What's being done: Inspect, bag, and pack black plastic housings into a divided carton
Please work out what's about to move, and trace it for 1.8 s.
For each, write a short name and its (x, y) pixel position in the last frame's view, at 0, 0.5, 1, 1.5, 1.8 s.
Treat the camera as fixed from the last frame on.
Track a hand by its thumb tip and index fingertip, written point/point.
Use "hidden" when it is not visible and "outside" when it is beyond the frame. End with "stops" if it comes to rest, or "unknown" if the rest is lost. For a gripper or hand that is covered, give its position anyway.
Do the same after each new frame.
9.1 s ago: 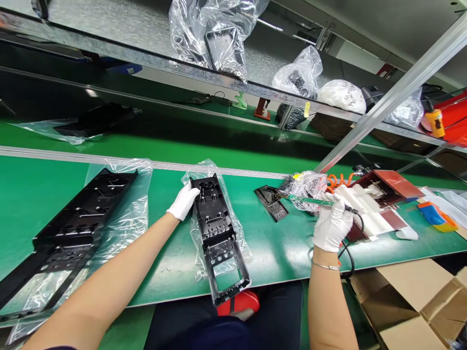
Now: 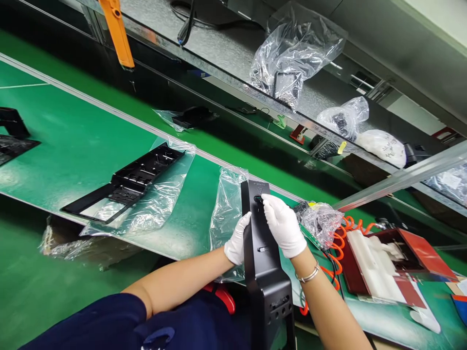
left hand: (253, 212)/(265, 214) (254, 212)/(269, 214) (246, 207)/(271, 212) (251, 212)/(274, 221) (248, 212)/(274, 226)
right hand: (265, 204)/(259, 196) (266, 200)/(260, 197) (271, 198)/(271, 184) (259, 194)/(258, 193) (260, 194)/(261, 194)

